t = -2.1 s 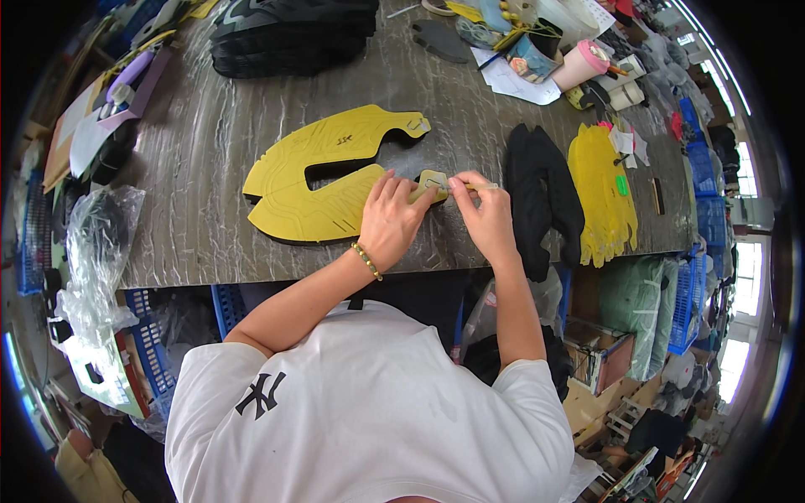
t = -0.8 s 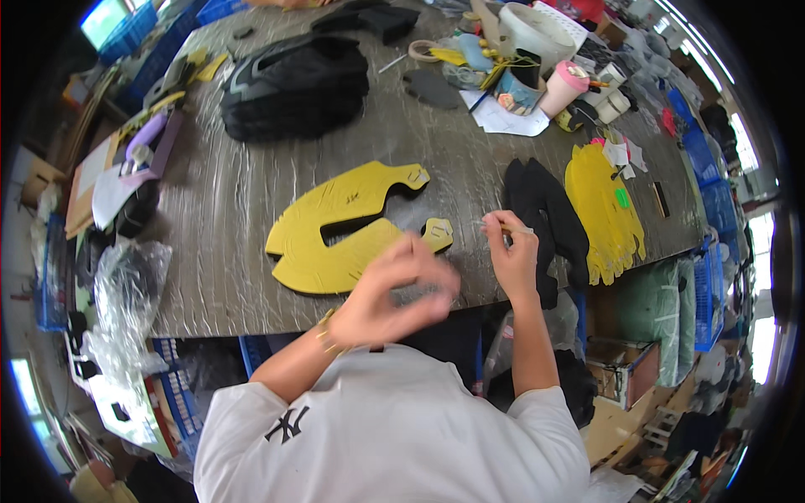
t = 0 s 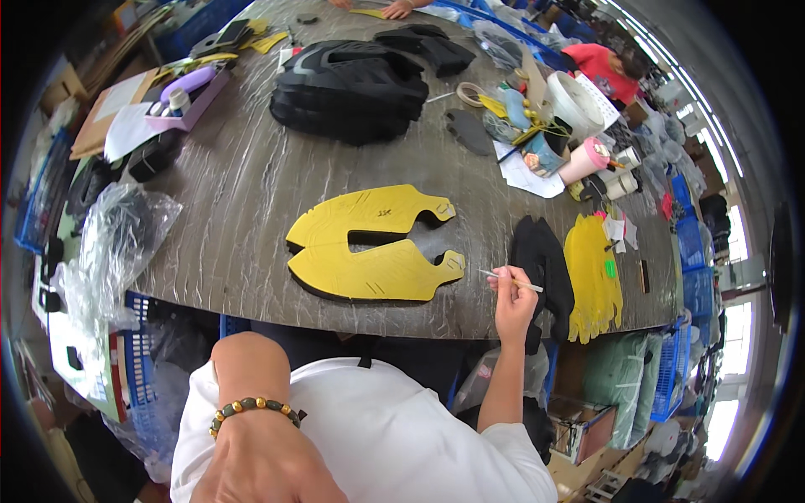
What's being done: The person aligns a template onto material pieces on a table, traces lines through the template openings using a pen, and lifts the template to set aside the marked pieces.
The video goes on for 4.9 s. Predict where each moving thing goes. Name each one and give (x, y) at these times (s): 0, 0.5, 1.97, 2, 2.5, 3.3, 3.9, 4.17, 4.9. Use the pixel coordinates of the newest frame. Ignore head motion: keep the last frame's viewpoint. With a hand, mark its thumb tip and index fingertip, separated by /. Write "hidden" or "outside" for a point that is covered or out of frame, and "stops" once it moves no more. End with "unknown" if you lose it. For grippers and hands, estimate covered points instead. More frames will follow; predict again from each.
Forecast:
silver marking pen: (512, 280) (506, 281) (684, 377) (687, 379) (694, 346) hidden hidden hidden (561, 301)
pink-framed eyeglasses: hidden hidden hidden hidden hidden (544, 210) hidden hidden (511, 260)
right hand: (503, 271)/(495, 274) (497, 272)/(489, 274) outside unknown

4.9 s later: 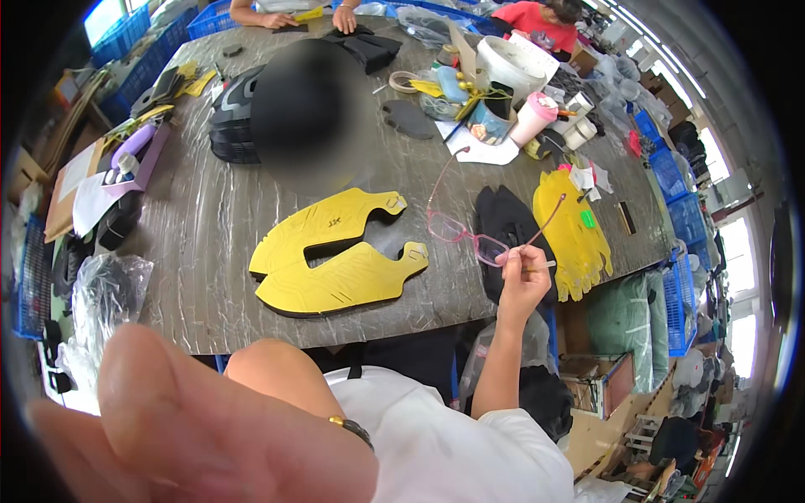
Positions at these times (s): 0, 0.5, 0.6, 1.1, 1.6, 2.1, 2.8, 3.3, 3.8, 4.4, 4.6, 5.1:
yellow shoe-upper template: (333, 262) (333, 262) (333, 262) (333, 262) (333, 262) (333, 262) (333, 262) (333, 262) (329, 266) (219, 230) (164, 288) (222, 276)
silver marking pen: (535, 267) (582, 323) (600, 355) (579, 375) (561, 347) (531, 357) (654, 327) (669, 319) (557, 276) (394, 212) (357, 201) (362, 198)
pink-framed eyeglasses: (473, 238) (451, 298) (442, 353) (404, 418) (381, 372) (393, 441) hidden hidden hidden hidden hidden hidden
left hand: (326, 290)/(234, 221) (332, 276)/(331, 220) (289, 354)/(298, 314) (193, 436)/(211, 449) (195, 406)/(209, 400) outside outside (124, 336)/(118, 296) (340, 229)/(317, 199) (124, 214)/(132, 196) (99, 254)/(103, 238) (137, 239)/(145, 224)
right hand: (511, 251)/(511, 253) (539, 302)/(550, 301) (552, 348)/(569, 334) (526, 403)/(576, 383) (491, 348)/(526, 339) (501, 416)/(552, 399) (684, 416)/(658, 404) (675, 414)/(668, 396) (527, 255)/(541, 237) (452, 189)/(444, 186) (355, 204)/(348, 190) (343, 214)/(338, 200)

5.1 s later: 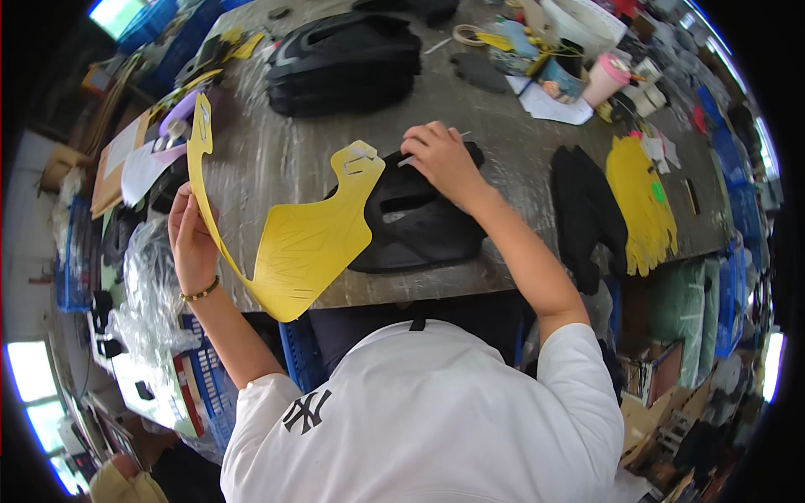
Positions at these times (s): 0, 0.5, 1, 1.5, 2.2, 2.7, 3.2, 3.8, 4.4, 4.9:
yellow shoe-upper template: (283, 233) (410, 203) (402, 212) (404, 217) stops
silver marking pen: (430, 150) (454, 176) (476, 203) (497, 230) (496, 225) (491, 222) (476, 176) (505, 141) (482, 152) (489, 146)
black shoe-upper piece: (415, 220) (595, 191) (573, 207) (582, 205) stops
left hand: (189, 203)/(197, 187) (380, 143)/(385, 136) (404, 155)/(397, 137) (442, 164)/(439, 155) (446, 164)/(441, 154) (445, 173)/(440, 155) (448, 167)/(448, 155) stops
right hand: (410, 165)/(405, 152) (640, 187)/(634, 186) (606, 198)/(611, 189) (491, 239)/(494, 222) (487, 239)/(492, 221) (489, 237)/(489, 219) (478, 175)/(475, 166) (498, 133)/(492, 145) (467, 152)/(470, 155) (476, 145)/(477, 149)

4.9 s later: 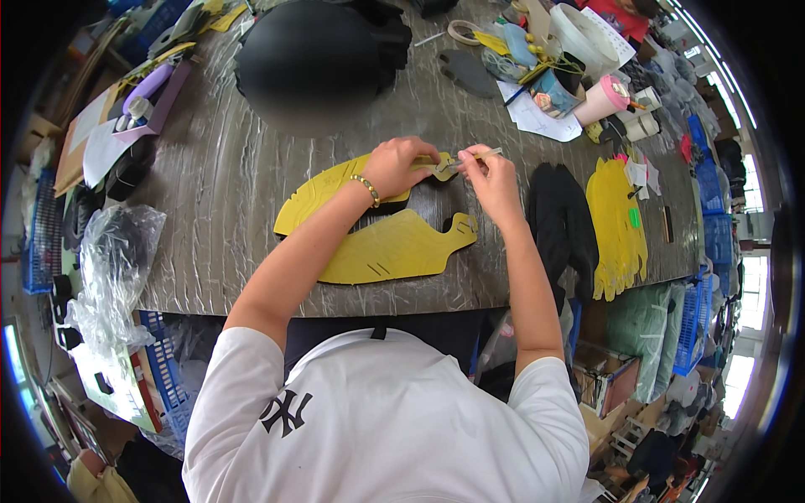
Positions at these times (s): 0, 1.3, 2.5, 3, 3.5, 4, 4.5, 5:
yellow shoe-upper template: (374, 224) (361, 225) (360, 224) (360, 225) (361, 225) (362, 226) (369, 217) (274, 201)
silver marking pen: (475, 157) (478, 237) (490, 229) (490, 223) (503, 230) (531, 224) (458, 180) (391, 148)
left hand: (427, 173)/(434, 163) (449, 253)/(446, 236) (449, 248)/(449, 240) (447, 249)/(460, 234) (446, 250)/(460, 233) (449, 239)/(460, 217) (383, 190)/(365, 146) (192, 185)/(191, 164)
right hand: (462, 155)/(462, 158) (484, 242)/(483, 235) (469, 228)/(469, 225) (472, 222)/(471, 219) (484, 227)/(485, 226) (514, 215)/(510, 216) (516, 190)/(507, 184) (389, 164)/(380, 142)

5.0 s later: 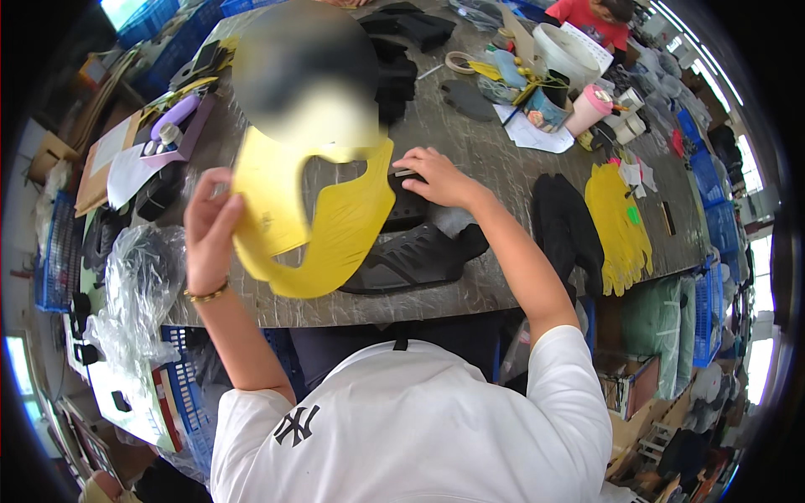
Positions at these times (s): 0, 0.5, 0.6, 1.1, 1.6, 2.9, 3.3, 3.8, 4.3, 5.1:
yellow shoe-upper template: (312, 214) (321, 273) (349, 263) (398, 231) (395, 233) (398, 238) (397, 239) (396, 239) (396, 239) (383, 244)
silver marking pen: (407, 172) (452, 190) (490, 231) (497, 245) (503, 254) (475, 173) (476, 179) (487, 168) (486, 174) (483, 249)
black shoe-upper piece: (409, 245) (388, 220) (434, 217) (564, 238) (570, 234) stops
left hand: (238, 196)/(237, 178) (240, 200)/(244, 180) (285, 187)/(293, 166) (381, 182)/(385, 163) (435, 189)/(433, 180) (440, 188)/(440, 182) (439, 191)/(440, 183) (440, 192)/(445, 185) (442, 193)/(449, 187) (466, 260)/(464, 246)
right hand: (407, 187)/(397, 168) (421, 201)/(421, 183) (475, 205)/(478, 191) (597, 235)/(595, 237) (495, 259)/(500, 238) (460, 173)/(462, 176) (464, 179)/(465, 182) (474, 168)/(474, 172) (474, 174)/(475, 178) (481, 260)/(486, 248)

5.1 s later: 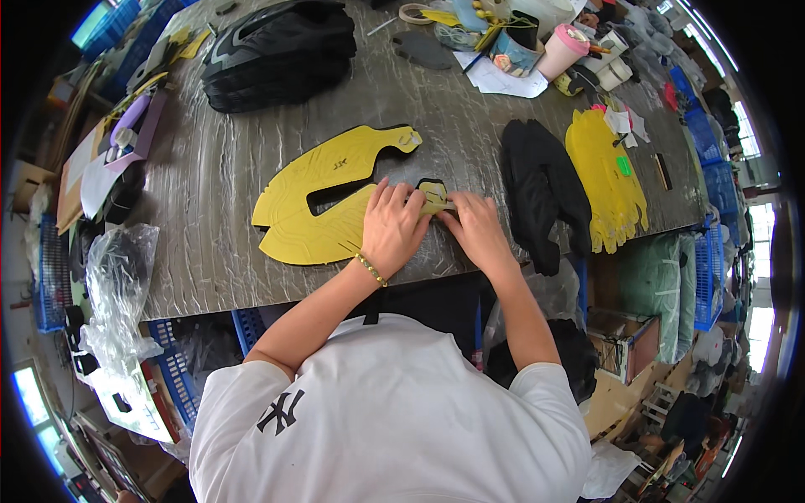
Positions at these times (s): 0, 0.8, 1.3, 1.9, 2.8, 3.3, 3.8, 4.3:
yellow shoe-upper template: (333, 210) (333, 208) (334, 206) (335, 208) (335, 208) (337, 207) (343, 206) (322, 181)
silver marking pen: (447, 205) (439, 194) (448, 191) (459, 187) (472, 186) (477, 193) hidden hidden
left hand: (426, 218)/(421, 203) (423, 216)/(426, 205) (425, 216)/(427, 205) (427, 215)/(426, 210) (424, 218)/(434, 203) (425, 216)/(433, 204) (353, 164)/(326, 130) (288, 155)/(277, 139)
right hand: (445, 216)/(450, 203) (442, 213)/(444, 185) (473, 172)/(473, 174) (441, 188)/(442, 185) (456, 185)/(457, 186) (458, 192)/(459, 190) (498, 156)/(489, 161) (434, 108)/(429, 104)

